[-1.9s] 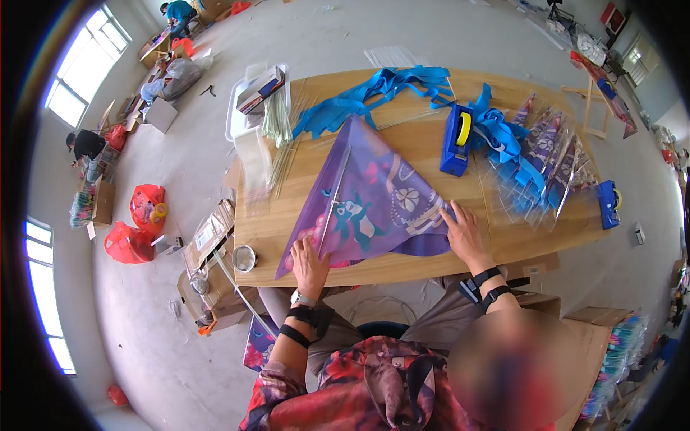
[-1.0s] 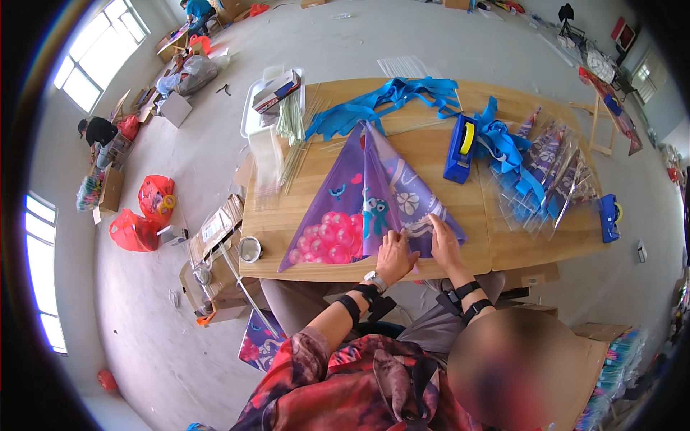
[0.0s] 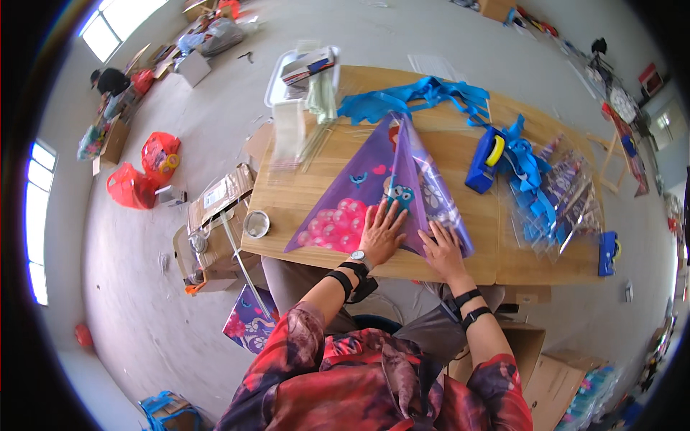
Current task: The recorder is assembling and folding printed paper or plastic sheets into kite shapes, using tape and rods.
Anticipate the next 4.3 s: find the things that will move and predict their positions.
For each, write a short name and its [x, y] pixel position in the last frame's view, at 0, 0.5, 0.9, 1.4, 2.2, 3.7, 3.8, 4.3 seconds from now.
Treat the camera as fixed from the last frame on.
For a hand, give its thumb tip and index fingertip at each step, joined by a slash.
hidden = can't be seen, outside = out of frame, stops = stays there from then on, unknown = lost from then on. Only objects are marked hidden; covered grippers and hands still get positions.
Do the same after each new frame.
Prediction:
left hand: [405, 235]/[405, 210] [288, 238]/[276, 223] [282, 224]/[275, 219] [389, 198]/[397, 190] [402, 258]/[392, 261] [399, 265]/[408, 259] [399, 266]/[406, 261] [411, 296]/[416, 305]
right hand: [425, 248]/[420, 232] [421, 254]/[416, 238] [422, 255]/[417, 239] [408, 258]/[405, 242] [470, 357]/[482, 345] [411, 328]/[401, 312] [411, 328]/[401, 313] [420, 324]/[412, 308]

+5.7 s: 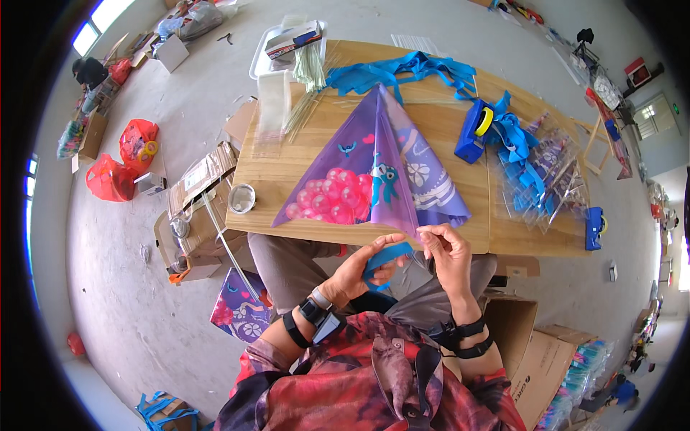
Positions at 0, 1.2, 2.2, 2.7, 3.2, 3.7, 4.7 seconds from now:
blue ribbon strip: [383, 260] [416, 246] [386, 257] [385, 248] [385, 248] [387, 247] [396, 243]
left hand: [383, 240]/[404, 236] [407, 254]/[418, 255] [386, 239]/[385, 241] [391, 240]/[386, 248] [389, 239]/[384, 245] [391, 240]/[386, 246] [378, 256]/[397, 233]
right hand: [423, 233]/[419, 230] [414, 238]/[419, 245] [406, 241]/[409, 244] [415, 237]/[420, 232] [413, 250]/[410, 233] stops

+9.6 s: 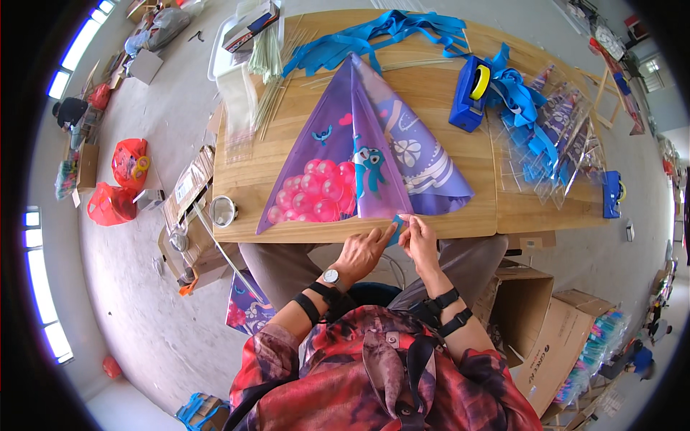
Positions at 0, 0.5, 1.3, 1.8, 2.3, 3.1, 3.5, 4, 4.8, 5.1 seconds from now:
blue ribbon strip: [396, 233] [394, 233] [398, 230] [353, 255] [314, 250] [315, 251] [312, 243] [309, 247] [326, 246] [322, 243]
left hand: [378, 246]/[395, 222] [379, 244]/[395, 219] [382, 242]/[396, 219] [321, 229]/[342, 221] [298, 241]/[315, 237] [298, 232]/[311, 237] [292, 219]/[299, 219] [283, 221]/[290, 223] stops
right hand: [413, 216]/[399, 217] [411, 217]/[398, 218] [399, 207]/[418, 203] [390, 197]/[401, 191] [297, 228]/[302, 229] [293, 214]/[297, 209] [295, 209]/[294, 202] [317, 249]/[314, 245] [379, 248]/[376, 244] [415, 209]/[412, 205]

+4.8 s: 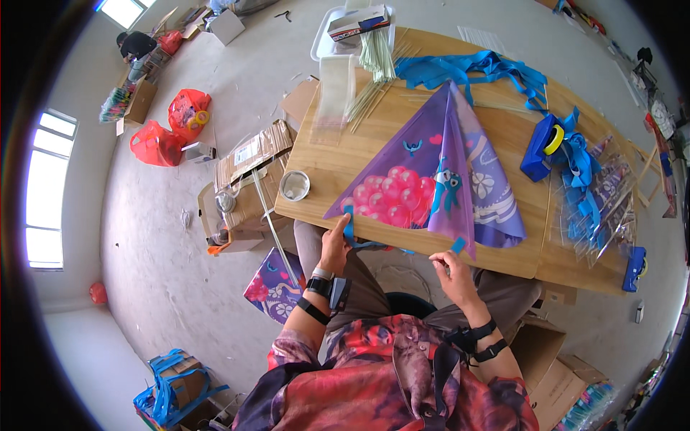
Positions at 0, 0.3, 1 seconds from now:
blue ribbon strip: [386, 248] [379, 245] [364, 244]
right hand: [436, 263]/[435, 259] [477, 236]/[476, 232] [550, 162]/[548, 164]

